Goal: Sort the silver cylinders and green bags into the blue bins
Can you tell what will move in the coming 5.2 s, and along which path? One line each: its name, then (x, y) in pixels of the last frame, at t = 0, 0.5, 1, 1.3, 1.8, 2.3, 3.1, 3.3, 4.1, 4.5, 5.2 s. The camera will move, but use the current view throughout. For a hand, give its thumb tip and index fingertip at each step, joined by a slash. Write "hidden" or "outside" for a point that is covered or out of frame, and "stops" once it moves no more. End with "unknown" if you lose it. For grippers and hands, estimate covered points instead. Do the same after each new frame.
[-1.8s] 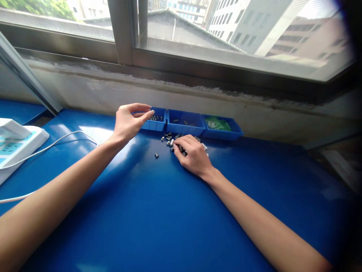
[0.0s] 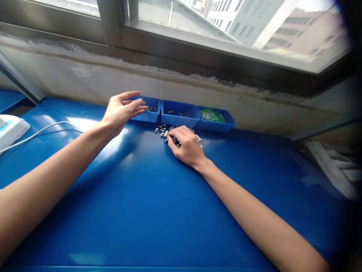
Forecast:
small metal screw: (157, 131) (158, 130) (160, 125) (164, 124) hidden hidden hidden hidden hidden hidden hidden
small metal screw: hidden hidden hidden hidden (162, 135) (161, 135) (161, 133) (162, 128) (163, 123) hidden hidden
left hand: (145, 100)/(143, 94) (157, 131)/(161, 129) (160, 128)/(161, 126) (167, 127)/(158, 131) (147, 103)/(145, 96) (161, 136)/(163, 134) (162, 133)/(161, 135) (165, 128)/(158, 130) (167, 121)/(161, 122) (140, 97)/(138, 96) (163, 138)/(167, 133)

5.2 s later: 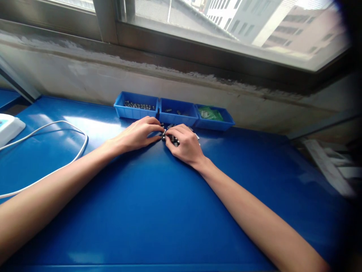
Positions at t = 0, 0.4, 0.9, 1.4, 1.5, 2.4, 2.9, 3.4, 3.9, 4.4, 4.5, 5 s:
small metal screw: hidden hidden (157, 130) (151, 112) (152, 114) (153, 115) hidden hidden hidden hidden hidden hidden
short silver cylinder: hidden hidden hidden hidden hidden hidden (169, 126) (175, 124) (178, 107) (173, 116) (171, 120) (162, 127)
left hand: (161, 137)/(165, 132) (160, 134)/(163, 133) (157, 132)/(157, 131) (154, 112)/(151, 118) (153, 112)/(151, 117) (154, 114)/(154, 113) (158, 124)/(160, 124) (168, 143)/(173, 137) (167, 142)/(171, 142) (164, 130)/(168, 125) (164, 128)/(166, 119) (165, 131)/(163, 112)
right hand: (167, 137)/(164, 136) (164, 140)/(159, 136) (169, 136)/(166, 137) (165, 137)/(161, 129) (164, 138)/(160, 130) (162, 139)/(159, 136) (172, 130)/(169, 127) (178, 124)/(176, 124) (179, 107)/(177, 108) (176, 119)/(171, 118) (174, 123)/(169, 122) (168, 133)/(163, 127)

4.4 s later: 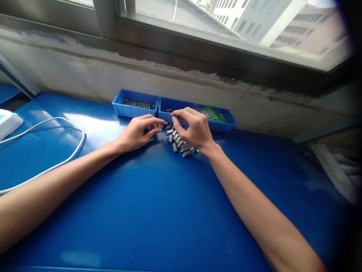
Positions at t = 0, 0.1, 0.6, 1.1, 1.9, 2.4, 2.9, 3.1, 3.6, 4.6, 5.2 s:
short silver cylinder: (171, 115) (169, 120) (159, 127) (165, 125) hidden hidden hidden hidden hidden hidden hidden
left hand: (161, 130)/(166, 124) (161, 128)/(164, 118) (162, 131)/(161, 110) (161, 122)/(160, 121) (159, 131)/(163, 131) (160, 132)/(159, 131) (162, 130)/(158, 125) (162, 129)/(158, 123) (163, 131)/(155, 122) (145, 117)/(146, 118) (150, 117)/(151, 119)
right hand: (174, 118)/(170, 117) (172, 123)/(168, 121) (166, 133)/(161, 126) (166, 127)/(167, 126) (167, 130)/(167, 132) (165, 132)/(166, 127) (164, 133)/(164, 133) stops

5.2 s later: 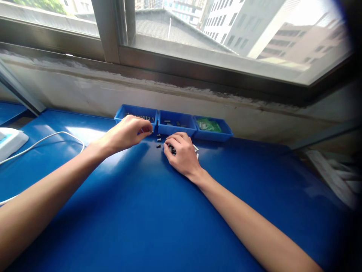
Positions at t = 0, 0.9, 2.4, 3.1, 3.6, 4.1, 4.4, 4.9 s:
small metal screw: hidden hidden hidden (160, 137) (163, 136) (160, 135) (141, 116) hidden
left hand: (150, 131)/(151, 132) (155, 141)/(162, 141) (158, 144)/(164, 140) (161, 137)/(163, 132) (167, 137)/(161, 140) (163, 136)/(159, 133) (144, 117)/(144, 117) (157, 139)/(163, 134)

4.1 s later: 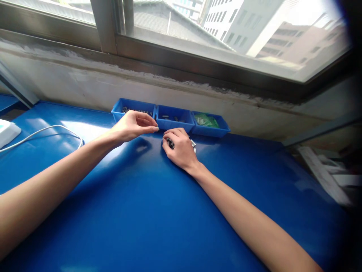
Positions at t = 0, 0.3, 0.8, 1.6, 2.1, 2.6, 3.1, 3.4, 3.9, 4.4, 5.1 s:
small metal screw: (158, 128) (139, 109) hidden hidden hidden hidden hidden hidden hidden hidden hidden
small metal screw: hidden hidden hidden hidden hidden hidden hidden (160, 134) (163, 130) (152, 111) hidden
left hand: (161, 129)/(157, 127) (142, 110)/(142, 110) (155, 133)/(161, 128) (155, 135)/(153, 134) (155, 134)/(155, 132) (158, 137)/(162, 129) (158, 138)/(157, 137) (160, 134)/(159, 134) (165, 130)/(163, 129) (155, 108)/(151, 112) (162, 120)/(162, 120)
right hand: (165, 139)/(162, 141) (165, 139)/(162, 141) (164, 139)/(162, 141) (164, 139)/(162, 141) (165, 140)/(161, 141) (165, 139)/(162, 140) (164, 139)/(161, 140) (164, 140)/(162, 141) (165, 140)/(162, 141) (165, 139)/(162, 140) (179, 124)/(175, 124)

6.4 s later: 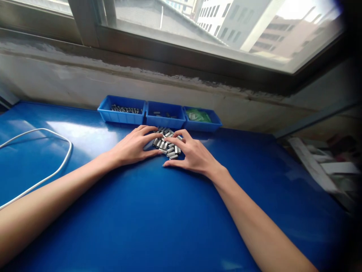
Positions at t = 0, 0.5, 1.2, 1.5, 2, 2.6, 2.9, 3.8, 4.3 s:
silver cylinder: hidden hidden hidden hidden (175, 139) (173, 130) (169, 114) (152, 131) (153, 132)
left hand: (162, 153)/(163, 136) (160, 152)/(164, 141) (160, 151)/(164, 141) (160, 151)/(164, 142) (159, 151)/(160, 148) (158, 142)/(158, 140) (154, 131)/(152, 127) (155, 136)/(148, 128) (156, 138)/(150, 128)
right hand: (166, 164)/(165, 140) (167, 158)/(174, 149) (179, 154)/(177, 155) (175, 155)/(173, 156) (175, 141)/(176, 139) (173, 130)/(174, 129) (168, 112)/(171, 114) (153, 129)/(154, 130) (153, 133)/(155, 131)

